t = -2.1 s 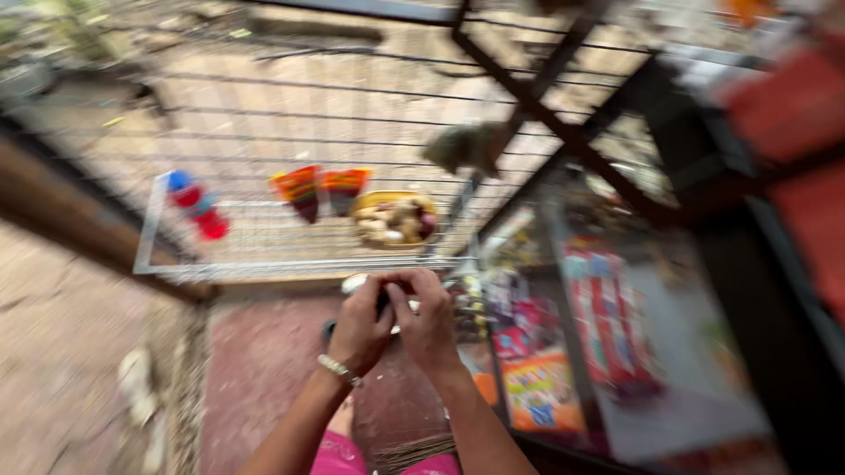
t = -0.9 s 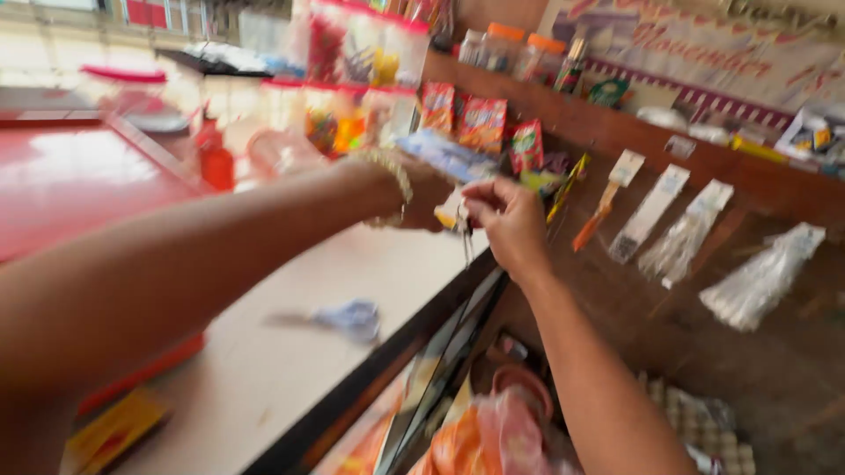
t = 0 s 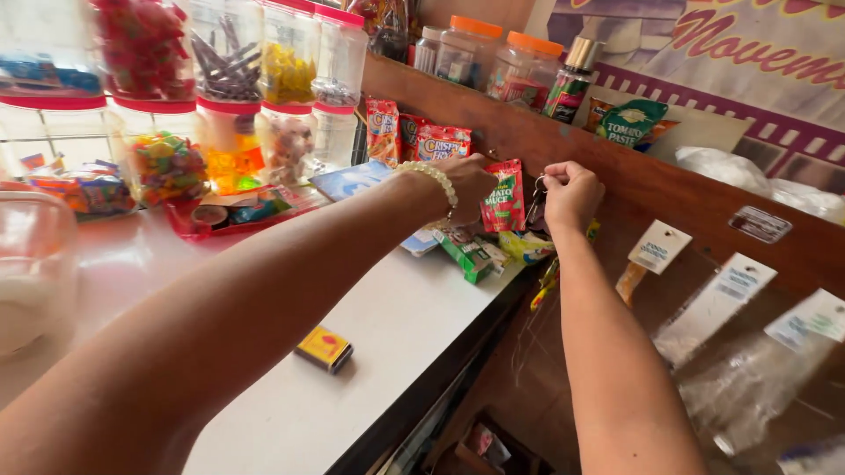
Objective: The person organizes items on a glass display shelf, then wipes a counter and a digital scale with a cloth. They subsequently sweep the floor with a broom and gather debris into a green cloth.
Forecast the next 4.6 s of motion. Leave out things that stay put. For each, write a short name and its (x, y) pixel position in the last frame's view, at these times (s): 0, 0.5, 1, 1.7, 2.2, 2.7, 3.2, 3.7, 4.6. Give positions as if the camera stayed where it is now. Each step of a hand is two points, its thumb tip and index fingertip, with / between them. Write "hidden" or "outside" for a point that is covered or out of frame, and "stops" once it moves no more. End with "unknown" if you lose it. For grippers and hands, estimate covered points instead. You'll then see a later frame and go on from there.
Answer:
clear jar of white powder with orange lid: (24, 277) (24, 277) outside (103, 150) hidden hidden hidden outside outside
left hand: (471, 207)/(483, 196) (363, 216)/(375, 195) (99, 233)/(66, 209) (133, 180)/outside unknown
right hand: (547, 175)/(549, 171) (545, 171)/(539, 174) (395, 145)/(402, 136) (157, 191)/(137, 123) outside unknown

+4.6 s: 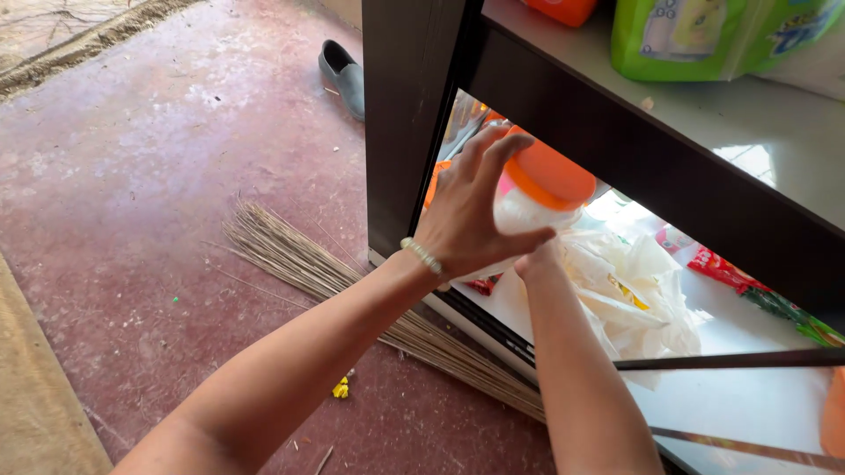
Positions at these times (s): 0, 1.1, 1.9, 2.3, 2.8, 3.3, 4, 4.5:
clear jar of white powder with orange lid: (531, 198) (523, 242) (443, 204) stops
sliding glass cabinet door: (766, 416) (766, 416) (766, 416) (766, 416) (766, 416) (766, 416) outside outside
red and black sachet: (485, 284) (485, 284) (485, 284) (478, 257) (461, 175) (454, 182) stops
left hand: (550, 235)/(522, 134) (569, 210)/(529, 155) (465, 223)/(468, 182) (462, 234)/(473, 190) (482, 237)/(511, 214) (490, 239)/(517, 206) (797, 390)/outside unknown
right hand: (530, 192)/(517, 180) (525, 279)/(524, 218) (465, 148)/(529, 125) (465, 268)/(484, 227) (456, 199)/(489, 159) (583, 300)/(595, 257) (670, 284)/(667, 249) (603, 135)/(594, 96)

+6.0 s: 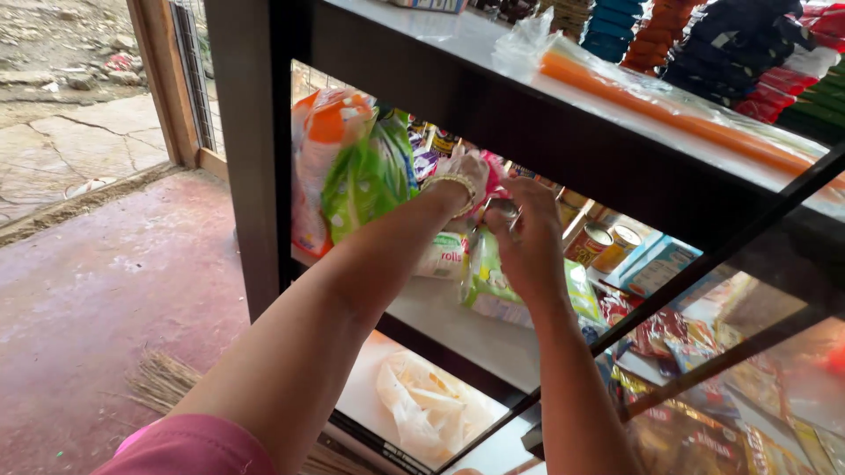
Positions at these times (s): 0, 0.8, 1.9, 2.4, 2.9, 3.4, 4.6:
pink plastic pack: (486, 172) hidden hidden (416, 123) stops
white and green tissue roll pack: (444, 255) (444, 255) (444, 255) (444, 255) (437, 250) (451, 234) (463, 210)
light green diaper pack: (522, 284) (522, 284) (522, 284) (522, 284) (522, 284) (534, 280) (525, 254)
left hand: (484, 194)/(481, 171) (481, 128)/(470, 118) (461, 122)/(453, 106) (471, 199)/(468, 180) (456, 275)/(469, 251) (454, 245)/(454, 219) (467, 203)/(464, 177)
right hand: (487, 212)/(503, 179) (540, 196)/(532, 184) (515, 207)/(508, 194) (491, 228)/(502, 200) (469, 319)/(488, 289) (478, 308)/(501, 265) (508, 268)/(571, 261)

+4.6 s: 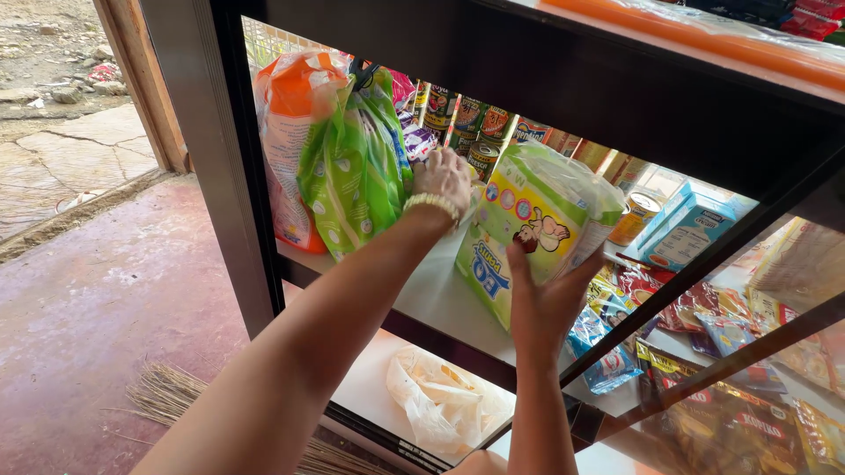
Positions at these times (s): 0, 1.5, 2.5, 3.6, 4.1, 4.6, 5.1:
sliding glass cabinet door: (733, 356) (733, 356) (512, 255) (430, 262) stops
white and green tissue roll pack: (462, 191) (474, 206) (474, 206) hidden hidden hidden hidden
light green diaper pack: (535, 231) (411, 211) stops
blue sachet pack: (602, 346) (556, 324) (524, 266) stops
left hand: (465, 182)/(460, 154) (511, 332)/(520, 328) (489, 402)/(512, 396) unknown
right hand: (517, 247)/(588, 233) (526, 372)/(543, 353) (390, 401)/(397, 375) unknown

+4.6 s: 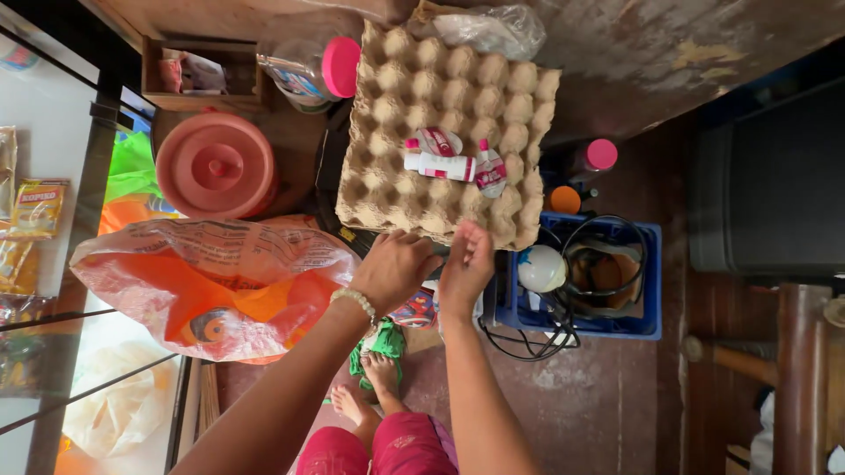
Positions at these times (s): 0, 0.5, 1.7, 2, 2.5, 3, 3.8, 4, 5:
left hand: (434, 263)/(429, 259) (367, 246)/(369, 244) (188, 411)/(163, 365) outside outside (149, 429)/(82, 368) (541, 313)/(550, 285) (555, 250)/(561, 228) (507, 167)/(500, 164)
right hand: (460, 231)/(462, 225) (387, 223)/(380, 216) (187, 367)/(161, 337) outside outside (123, 373)/(81, 328) (536, 299)/(547, 278) (564, 248)/(570, 232) (564, 187)/(571, 173)

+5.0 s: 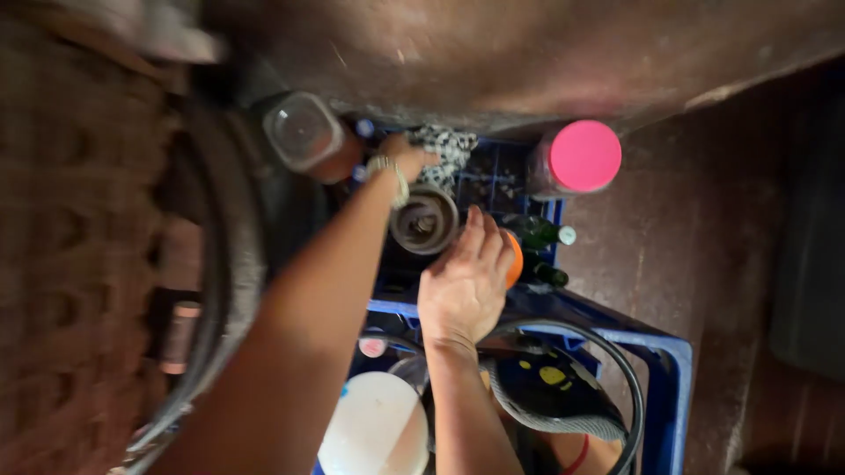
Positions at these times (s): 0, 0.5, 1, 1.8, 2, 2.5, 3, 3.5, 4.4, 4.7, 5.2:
checkered and beige cloth: (442, 152) (277, 165) outside outside hidden hidden hidden hidden hidden hidden hidden
left hand: (426, 161)/(419, 154) (323, 164)/(315, 162) outside outside unknown
right hand: (458, 240)/(477, 209) (448, 260)/(476, 228) (216, 463)/(228, 432) unknown

